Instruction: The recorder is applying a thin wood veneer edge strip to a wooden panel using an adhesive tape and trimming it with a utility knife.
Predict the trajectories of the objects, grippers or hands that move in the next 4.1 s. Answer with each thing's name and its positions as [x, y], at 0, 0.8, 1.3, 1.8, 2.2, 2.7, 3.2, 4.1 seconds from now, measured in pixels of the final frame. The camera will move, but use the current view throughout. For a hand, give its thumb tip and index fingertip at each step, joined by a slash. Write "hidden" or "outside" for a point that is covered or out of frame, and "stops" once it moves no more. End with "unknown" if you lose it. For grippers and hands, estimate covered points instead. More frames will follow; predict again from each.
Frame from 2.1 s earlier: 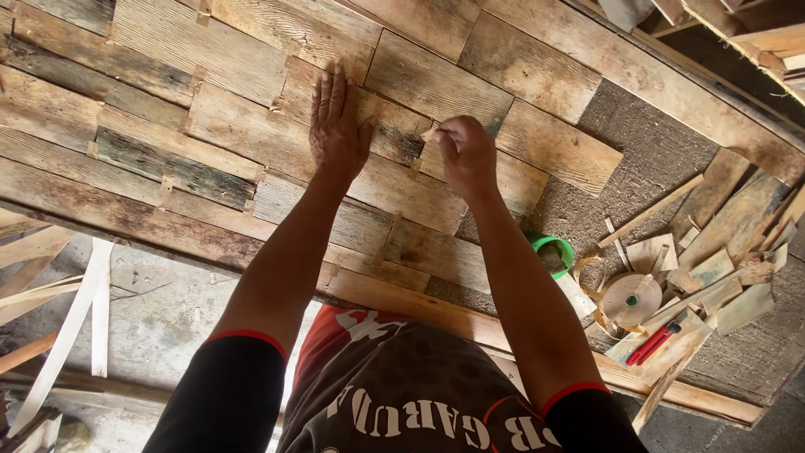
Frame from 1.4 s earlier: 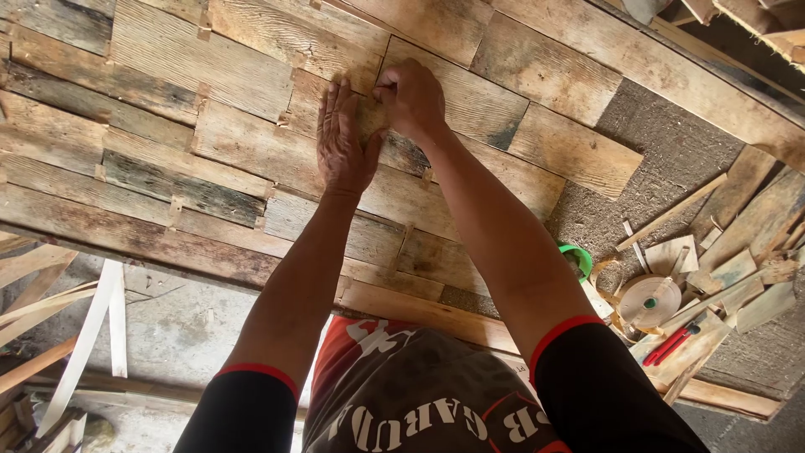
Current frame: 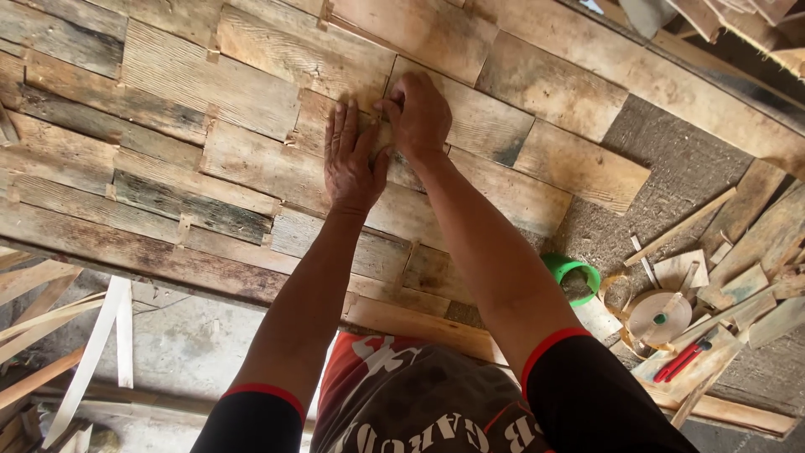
left hand: [388, 139]/[375, 117] [386, 139]/[363, 109] [378, 136]/[344, 92] [399, 137]/[339, 89] [402, 149]/[328, 85] [478, 298]/[452, 273] [490, 332]/[483, 334] [505, 340]/[489, 332]
right hand: [374, 100]/[398, 96] [373, 101]/[396, 93] [370, 122]/[391, 89] [409, 179]/[420, 169] [438, 323]/[436, 308] [524, 353]/[522, 343] [640, 356]/[635, 351] [572, 389]/[583, 373]

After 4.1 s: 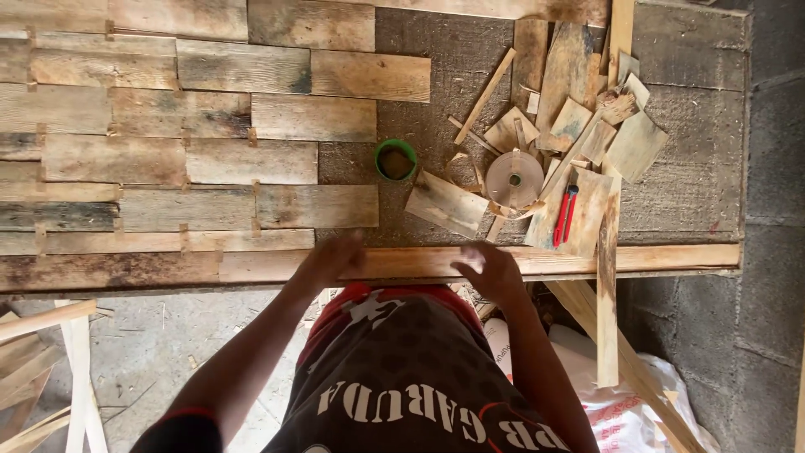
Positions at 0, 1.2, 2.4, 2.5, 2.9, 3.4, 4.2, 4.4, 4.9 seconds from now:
green plastic cup with sponge: [395, 161] [362, 131] [287, 108] [286, 108] [292, 105] stops
small rectangular veneer piece: [447, 204] [422, 196] [397, 146] [396, 145] [406, 142] stops
red utility knife: [565, 214] [565, 214] [565, 214] [565, 214] [565, 214] [559, 192] [560, 198] [564, 194] [538, 155]
long strip of brown paper tape: [465, 170] [465, 170] [465, 170] [465, 170] [465, 170] [465, 170] [471, 170] [493, 183] [469, 214]
left hand: [358, 237]/[363, 250] [382, 145]/[320, 97] [313, 122]/[240, 77] [315, 123]/[243, 78] [325, 137]/[249, 108] [409, 198]/[408, 190] [458, 209]/[460, 207] [477, 229]/[478, 227] [427, 229]/[430, 222]
right hand: [453, 266]/[463, 250] [423, 223]/[432, 171] [403, 172]/[388, 121] [401, 174]/[389, 118] [436, 190]/[438, 170] [552, 212]/[558, 204] [547, 220]/[569, 203] [554, 218]/[572, 205] [531, 169]/[542, 149]

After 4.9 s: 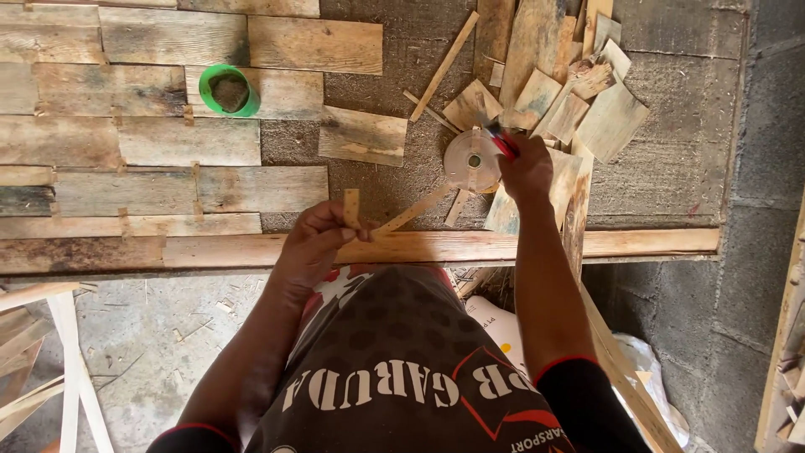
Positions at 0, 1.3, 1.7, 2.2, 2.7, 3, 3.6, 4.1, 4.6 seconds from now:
red utility knife: [503, 143] [487, 147] [459, 164] [411, 127] [395, 94] [418, 75] [472, 156] [423, 173] [414, 168]
roll of brown paper tape: [474, 161] [471, 170] [466, 184] stops
long strip of brown paper tape: [400, 219] [261, 215] [226, 219] [232, 221] [243, 229] [256, 213] [334, 203] [313, 204] [391, 194]
left hand: [355, 235]/[356, 228] [145, 261]/[139, 251] [41, 275]/[38, 272] [36, 290]/[27, 273] [106, 290]/[92, 278] [140, 247]/[122, 236] [300, 190]/[272, 165] [382, 202]/[371, 184] [393, 193]/[389, 192]
right hand: [498, 157]/[511, 135] [473, 164]/[512, 143] [466, 174]/[469, 133] [408, 139]/[413, 123] [394, 110]/[402, 97] [421, 89]/[424, 71] [458, 161]/[457, 158] [411, 187]/[407, 174] [400, 182]/[399, 175]

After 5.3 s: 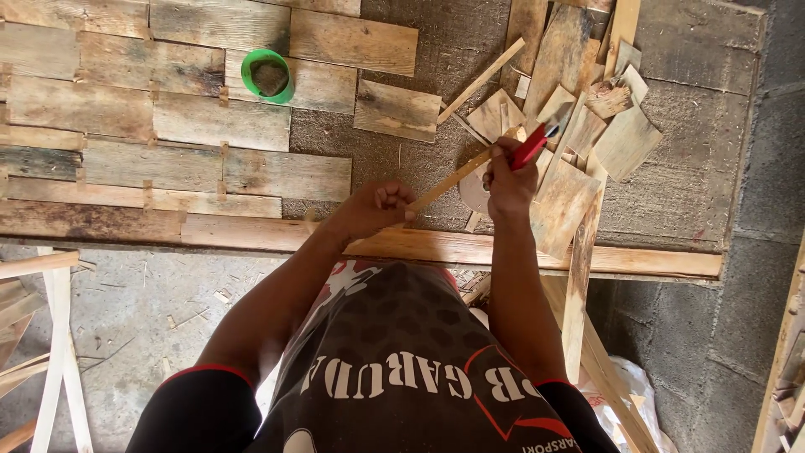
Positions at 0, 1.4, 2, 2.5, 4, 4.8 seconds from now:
red utility knife: [532, 145] [570, 215] [469, 141] [436, 106] [456, 97] [423, 122]
long strip of brown paper tape: [447, 184] [370, 220] [403, 198] [408, 209] [386, 173] [376, 165]
left hand: [409, 215]/[413, 205] [247, 215]/[244, 208] [364, 245]/[371, 233] [344, 228]/[345, 218] [398, 138]/[405, 127] [400, 113]/[410, 96]
right hand: [494, 149]/[499, 141] [543, 203]/[551, 213] [453, 154]/[466, 140] [434, 145]/[452, 82] [434, 105]/[438, 100] [436, 134]/[432, 114]

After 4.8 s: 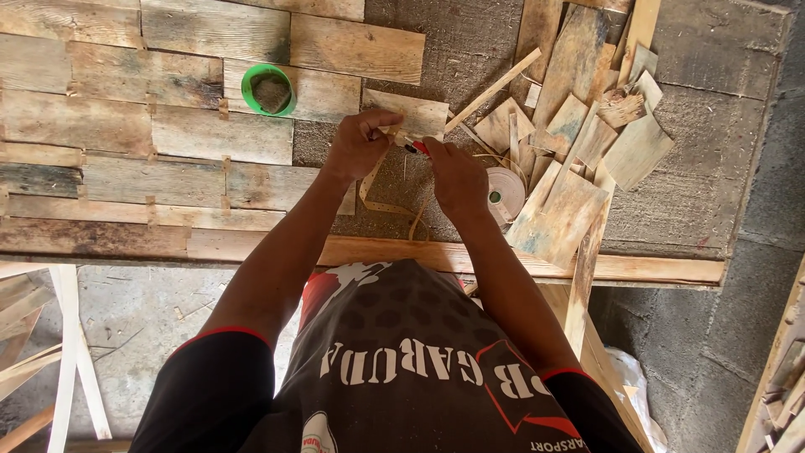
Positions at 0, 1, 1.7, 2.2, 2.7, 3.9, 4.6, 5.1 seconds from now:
red utility knife: [418, 147] [418, 153] [437, 152] [438, 125] [438, 139] [420, 146] [450, 119] [450, 67]
long strip of brown paper tape: [369, 193] [363, 196] [374, 198] [379, 198] [374, 195] [378, 195] [384, 192] [403, 197]
left hand: [393, 136]/[403, 118] [389, 131]/[392, 110] [398, 132]/[390, 124] [412, 156]/[403, 135] [395, 143]/[399, 125] [398, 136]/[399, 110] [400, 148]/[394, 132] [379, 176]/[377, 169]
right hand: [431, 160]/[427, 140] [437, 168]/[430, 145] [436, 165]/[438, 157] [420, 137]/[427, 124] [439, 150]/[436, 133] [438, 160]/[437, 149] [442, 131]/[449, 122] [447, 79]/[456, 70]

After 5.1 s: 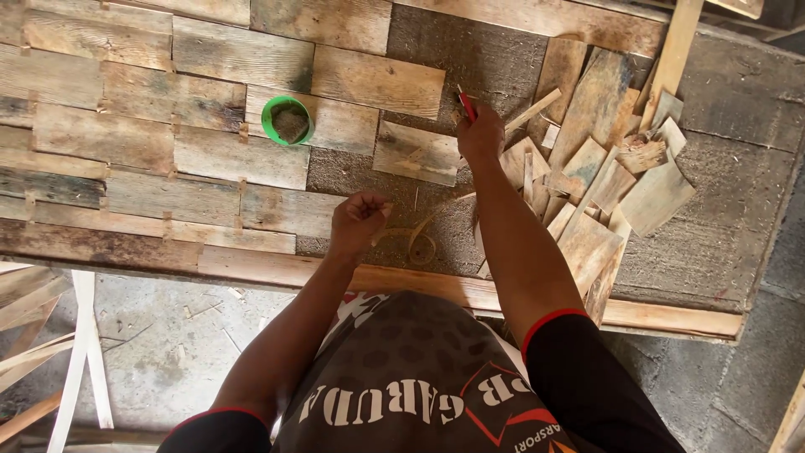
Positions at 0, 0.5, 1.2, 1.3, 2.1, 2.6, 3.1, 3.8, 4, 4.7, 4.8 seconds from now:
red utility knife: [467, 106] [445, 139] [436, 159] [434, 164] [454, 173] [437, 191] [429, 187] [453, 185] [448, 173] [437, 149] [440, 148]
left hand: [386, 210]/[385, 202] [398, 198]/[394, 189] [415, 189]/[398, 167] [416, 186]/[400, 166] [411, 181]/[414, 167] [407, 180]/[411, 159] [406, 180]/[414, 162] [405, 171]/[411, 156] [407, 174]/[404, 146] [408, 185]/[403, 177] [409, 186]/[405, 172]
right hand: [463, 117]/[472, 109] [442, 149]/[448, 146] [422, 172]/[425, 169] [418, 180]/[421, 172] [451, 183]/[449, 173] [445, 201]/[443, 184] [439, 197]/[441, 188] [457, 196]/[463, 199] [446, 185]/[450, 180] [425, 162]/[427, 159] [430, 164]/[433, 159]

